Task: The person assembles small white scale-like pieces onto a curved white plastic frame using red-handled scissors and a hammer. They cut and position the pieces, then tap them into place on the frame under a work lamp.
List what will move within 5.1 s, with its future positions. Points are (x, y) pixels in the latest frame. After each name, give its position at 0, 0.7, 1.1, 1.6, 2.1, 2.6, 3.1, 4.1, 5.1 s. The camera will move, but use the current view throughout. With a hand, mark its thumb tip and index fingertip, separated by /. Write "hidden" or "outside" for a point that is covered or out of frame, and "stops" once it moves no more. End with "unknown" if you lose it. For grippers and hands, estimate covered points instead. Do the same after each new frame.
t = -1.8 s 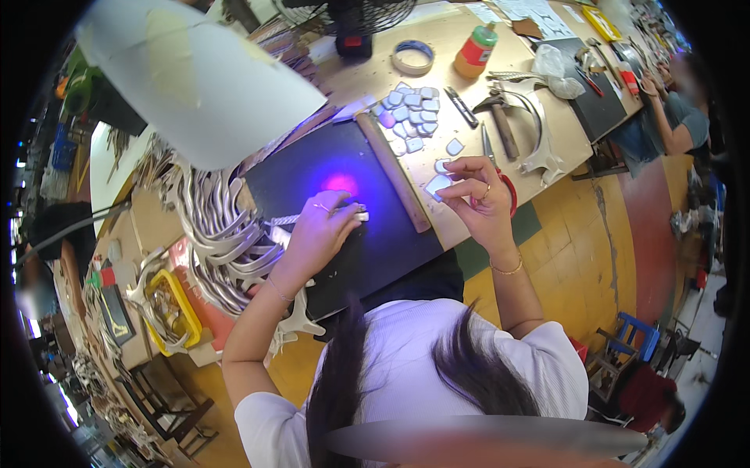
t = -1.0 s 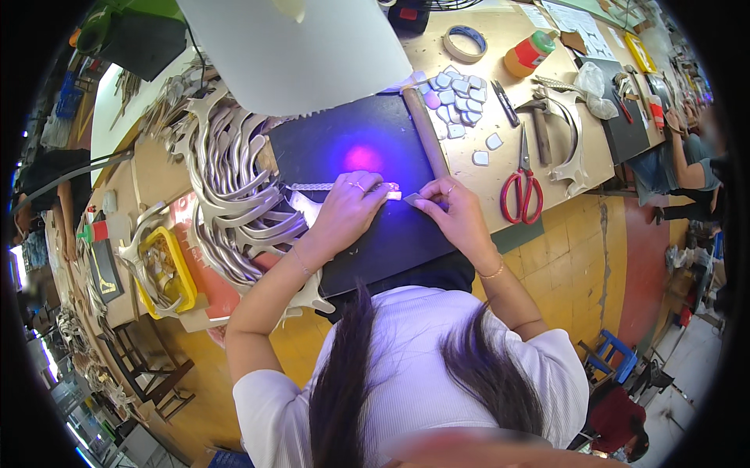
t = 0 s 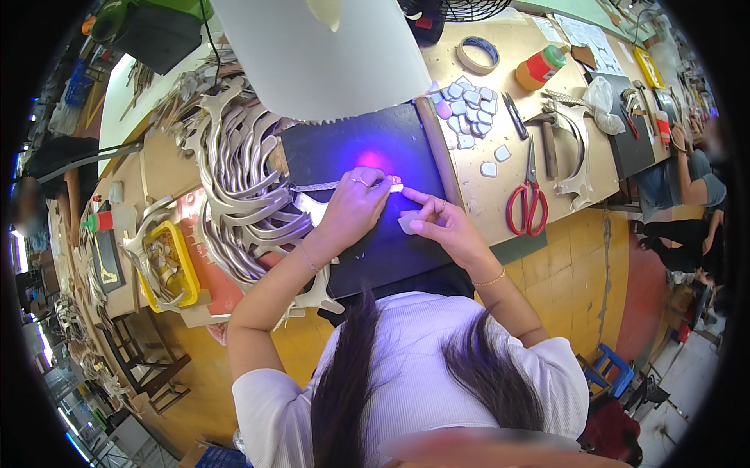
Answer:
small white scale-like patch: (409, 223) (409, 225) (409, 225) (415, 189) (406, 186) (404, 184) (403, 182) (403, 184) (408, 180)
right hand: (412, 223)/(422, 224) (412, 225)/(423, 226) (412, 225)/(424, 226) (423, 194)/(427, 189) (412, 187)/(413, 181) (411, 186)/(414, 179) (409, 184)/(414, 177) (409, 184)/(406, 173) (422, 123)/(423, 90)

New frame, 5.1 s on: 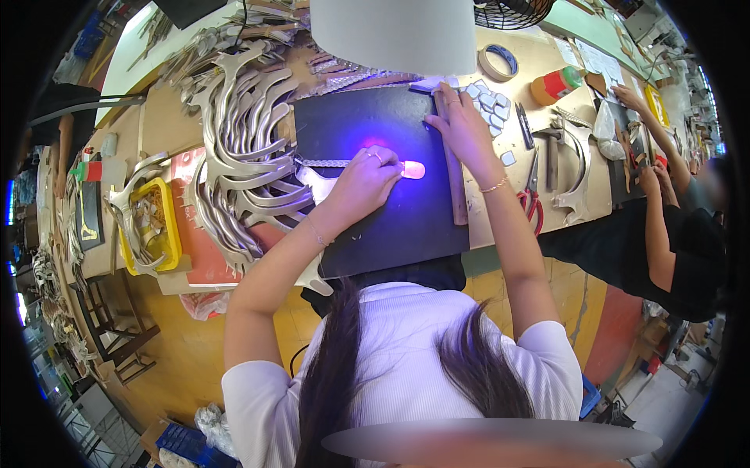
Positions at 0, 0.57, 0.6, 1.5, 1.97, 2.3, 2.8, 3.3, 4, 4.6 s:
wooden-handled hammer with shiny head: (452, 152) (455, 183) (455, 180) (435, 194) (456, 193) (457, 203) (447, 204) (454, 183) (444, 151) (444, 152)
curved white branching frame: (318, 187) (319, 194) (318, 190) (318, 190) (317, 190) (318, 190) (317, 191) (319, 190) (326, 193) (307, 164)
braided silver strip: (347, 164) (348, 170) (348, 167) (347, 166) (347, 167) (346, 167) (346, 167) (347, 167) (368, 165) (372, 178)
small white scale-like patch: (414, 170) (415, 173) (414, 169) (411, 169) (415, 170) (414, 169) (411, 169) (414, 169) (415, 170) (432, 146)
left hand: (398, 179)/(402, 170) (400, 183)/(400, 174) (399, 181)/(400, 173) (397, 179)/(397, 170) (396, 179)/(398, 170) (396, 179)/(398, 170) (396, 180)/(398, 171) (397, 179)/(398, 172) (324, 217)/(358, 199) (306, 158)/(321, 155)
right hand: (435, 116)/(442, 86) (437, 190)/(443, 152) (437, 187)/(443, 149) (427, 194)/(434, 154) (432, 200)/(443, 159) (430, 205)/(441, 163) (428, 205)/(435, 165) (434, 176)/(442, 139) (436, 155)/(433, 115) (447, 188)/(440, 154)

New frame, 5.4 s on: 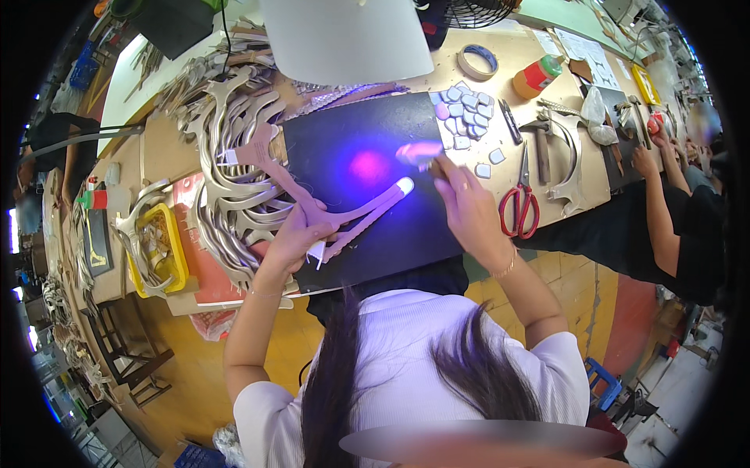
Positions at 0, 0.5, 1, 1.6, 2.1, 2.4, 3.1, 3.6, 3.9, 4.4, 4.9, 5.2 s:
wooden-handled hammer with shiny head: (449, 187) (435, 211) (436, 215) (433, 165) (433, 165) (433, 165) (433, 165) (433, 165) (433, 165) (433, 165) (423, 156) (418, 147)
curved white branching frame: (314, 214) (319, 215) (316, 210) (350, 233) (613, 235) (697, 207) (585, 159) (569, 151) (574, 146) stops
curved white branching frame: (125, 228) (125, 228) (125, 228) (125, 228) (125, 228) (125, 228) (125, 228) (125, 228) (125, 228) (135, 228) (134, 226) (315, 209)
braided silver strip: (363, 222) (367, 225) (366, 226) (386, 270) (530, 222) (550, 154) (558, 109) stops
left hand: (330, 223)/(322, 207) (336, 228)/(325, 208) (336, 228)/(330, 207) (344, 239)/(344, 228) (471, 255)/(476, 198) (420, 225)/(411, 166) (312, 210)/(291, 170) (208, 201)/(197, 198) (195, 193)/(190, 192) (186, 206)/(180, 206) (147, 241)/(144, 230) (345, 204)/(353, 180)
right hand: (438, 184)/(437, 154) (433, 208)/(426, 174) (433, 216)/(422, 184) (379, 205)/(377, 179) (544, 235)/(528, 213) (581, 204)/(580, 174) (573, 157)/(576, 144) (575, 149)/(587, 133) (543, 151)/(547, 129) (475, 181)/(475, 158) (448, 186)/(444, 158) (439, 178)/(439, 153)

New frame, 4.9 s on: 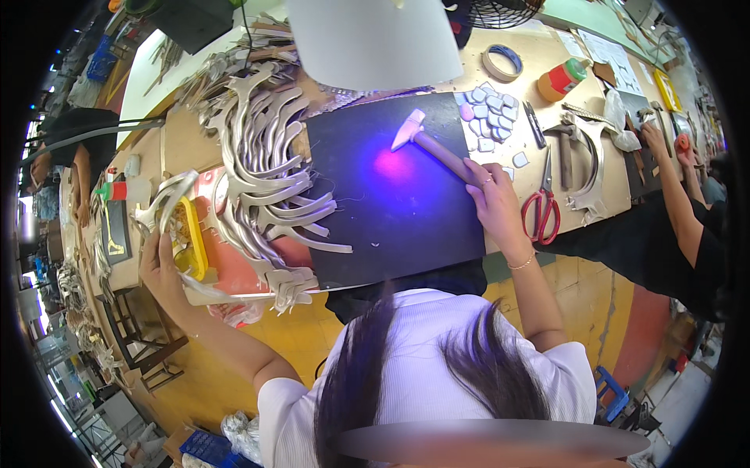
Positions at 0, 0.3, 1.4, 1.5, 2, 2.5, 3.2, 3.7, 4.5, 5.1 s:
red-handled scissors: (544, 202) (544, 202) (544, 202) (544, 202) (544, 202) (541, 200) (482, 248) (481, 247) (483, 244) (483, 261)
curved white branching frame: (155, 219) (339, 208) (346, 203) stops
braided silver strip: hidden hidden hidden hidden (370, 128) (401, 147) (405, 144) (412, 141) (404, 159) (416, 152)
left hand: (167, 234)/(164, 223) (368, 203)/(377, 180) (423, 212)/(412, 179) (425, 213)/(412, 180) (402, 170)/(390, 139) (429, 172)/(424, 160) (443, 185)/(435, 166) (452, 190)/(443, 173) (447, 185)/(440, 177) (444, 184)/(445, 187)
right hand: (470, 187)/(467, 160) (462, 180)/(463, 154) (401, 67)/(397, 55) (392, 69)/(391, 53) (397, 150)/(395, 143) (533, 223)/(550, 201) (476, 282)/(460, 230) (471, 283)/(460, 226) (463, 275)/(460, 234) (481, 308)/(465, 248)

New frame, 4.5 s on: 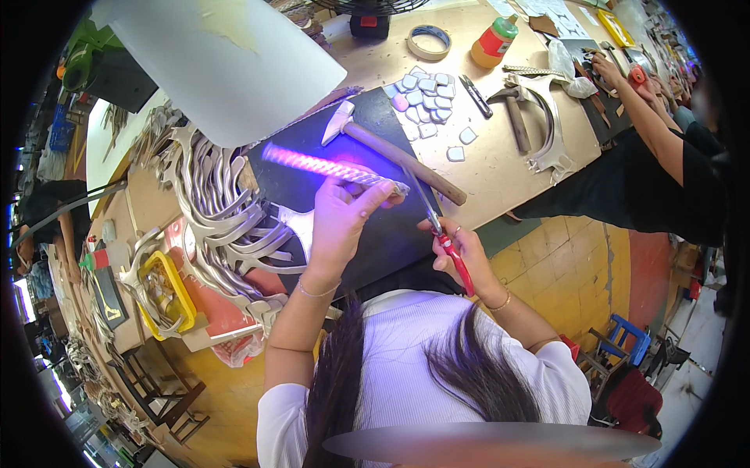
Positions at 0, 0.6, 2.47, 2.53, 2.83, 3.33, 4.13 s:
red-handled scissors: (441, 233) (442, 252) (449, 249) (458, 249) (512, 197) (508, 179) (498, 179)
braided silver strip: (336, 170) (348, 159) (347, 163) (341, 163) (291, 188) (316, 173) (325, 191)
left hand: (386, 184)/(377, 177) (383, 184)/(386, 186) (362, 156)/(388, 178) (352, 155)/(380, 175) (305, 178)/(327, 171) (343, 187)/(367, 196) (353, 185)/(357, 172)
right hand: (427, 269)/(420, 227) (452, 299)/(428, 240) (440, 287)/(434, 241) (447, 281)/(441, 233) (503, 202)/(523, 179) (504, 193)/(519, 173) (461, 161)/(454, 152)

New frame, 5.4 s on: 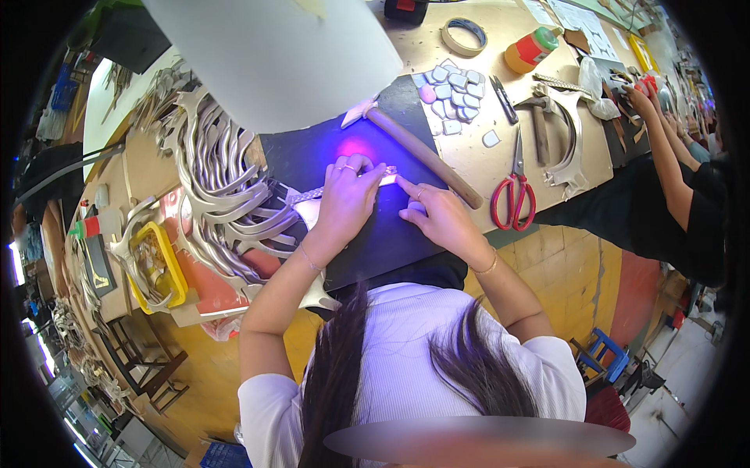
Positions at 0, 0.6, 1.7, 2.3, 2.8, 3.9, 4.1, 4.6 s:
small white scale-like patch: (416, 208) (417, 206) (398, 178) (396, 174) stops
right hand: (403, 215)/(399, 179) (403, 211)/(394, 173) (403, 180)/(408, 174) (400, 176)/(407, 168) (398, 171)/(405, 161) (428, 170)/(405, 151) (427, 194)/(403, 167) (403, 203)/(399, 185)

